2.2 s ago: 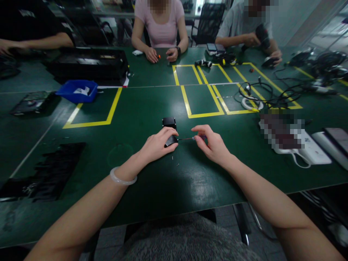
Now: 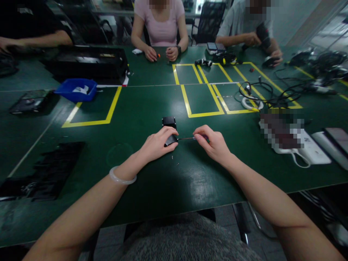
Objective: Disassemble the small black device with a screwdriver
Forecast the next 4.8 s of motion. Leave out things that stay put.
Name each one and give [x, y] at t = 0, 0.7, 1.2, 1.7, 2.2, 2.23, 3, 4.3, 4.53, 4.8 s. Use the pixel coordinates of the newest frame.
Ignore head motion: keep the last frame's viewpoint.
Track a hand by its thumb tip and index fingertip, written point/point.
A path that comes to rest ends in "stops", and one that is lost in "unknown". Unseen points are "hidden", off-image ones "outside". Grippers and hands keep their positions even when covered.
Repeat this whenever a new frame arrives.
left hand: [176, 144]/[178, 136] [176, 144]/[178, 136] [176, 144]/[177, 136] [175, 139]/[177, 136] stops

